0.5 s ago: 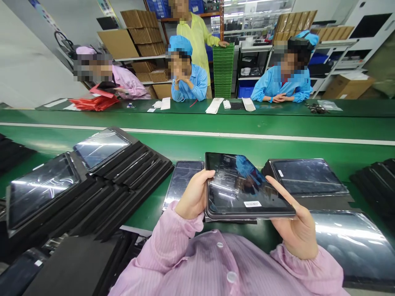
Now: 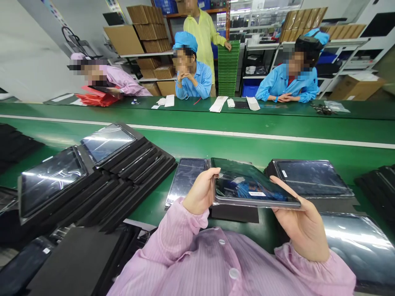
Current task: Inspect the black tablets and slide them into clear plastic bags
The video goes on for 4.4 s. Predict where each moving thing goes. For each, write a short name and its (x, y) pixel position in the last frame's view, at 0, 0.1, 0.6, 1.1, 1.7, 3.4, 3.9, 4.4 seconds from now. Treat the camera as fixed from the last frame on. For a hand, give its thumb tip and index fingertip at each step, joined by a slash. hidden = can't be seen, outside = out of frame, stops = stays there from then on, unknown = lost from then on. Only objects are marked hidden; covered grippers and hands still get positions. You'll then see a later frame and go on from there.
black tablet in clear plastic: (248, 183) (250, 184) (248, 186) (230, 183) (242, 206) (253, 204) (246, 191) (242, 182)
left hand: (222, 167)/(217, 175) (223, 168)/(218, 174) (231, 175)/(234, 177) (228, 176)/(227, 167) (247, 206)/(237, 176) (258, 184)/(249, 198) unknown
right hand: (292, 189)/(274, 178) (292, 189)/(273, 180) (245, 207)/(235, 203) (248, 206)/(247, 192) (240, 175)/(238, 185) (256, 166)/(249, 178) unknown

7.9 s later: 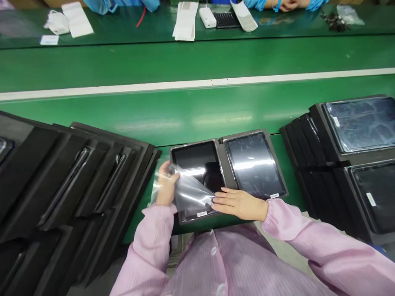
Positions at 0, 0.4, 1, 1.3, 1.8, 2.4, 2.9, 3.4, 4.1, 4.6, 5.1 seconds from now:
black tablet in clear plastic: (197, 181) (201, 179) (199, 182) (199, 174) (199, 174) (199, 174) (199, 174) (199, 174) (204, 185) (194, 198) (216, 221)
black tablet in clear plastic: (254, 166) (254, 166) (254, 166) (254, 169) (260, 168) (253, 165) (253, 165) (263, 173) (203, 182) (194, 213) (219, 238)
left hand: (177, 173)/(170, 164) (179, 167)/(175, 157) (180, 165)/(174, 155) (249, 205)/(250, 194) (239, 183)/(239, 178) (225, 166)/(233, 157) (230, 185)/(241, 187) (237, 205)/(252, 203) (188, 191)/(176, 175) (170, 200)/(175, 186) (186, 276)/(189, 225)
right hand: (224, 206)/(211, 207) (206, 166)/(209, 170) (229, 195)/(226, 193) (256, 133)/(252, 131) (290, 194)/(288, 202) (262, 169)/(253, 153) (290, 135)/(283, 148) (272, 160)/(275, 163) (211, 161)/(215, 167) (222, 205)/(222, 186) (247, 226)/(240, 197)

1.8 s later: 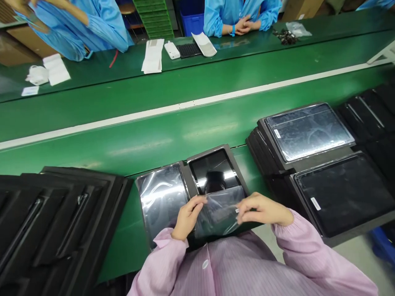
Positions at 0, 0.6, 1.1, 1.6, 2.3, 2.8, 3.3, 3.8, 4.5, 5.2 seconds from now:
black tablet in clear plastic: (164, 201) (164, 201) (164, 201) (164, 201) (171, 211) (138, 236) (134, 265) (130, 269) (200, 226) (192, 222)
black tablet in clear plastic: (217, 187) (216, 182) (218, 182) (218, 193) (167, 209) (133, 254) (128, 285) (125, 289) (188, 236) (182, 227)
left hand: (203, 203)/(206, 198) (193, 187)/(201, 176) (199, 205)/(211, 206) (205, 226)/(218, 222) (156, 219)/(145, 204) (111, 242)/(128, 223) outside/(117, 270) outside/(111, 274) (138, 179)/(155, 176) (168, 178)/(167, 168)
right hand: (238, 213)/(240, 219) (224, 186)/(215, 171) (245, 150)/(242, 161) (222, 180)/(230, 181) (176, 185)/(181, 191) (159, 240)/(171, 217) (162, 266)/(173, 230) (160, 272)/(173, 230) (188, 226)/(181, 188) (172, 176)/(168, 166)

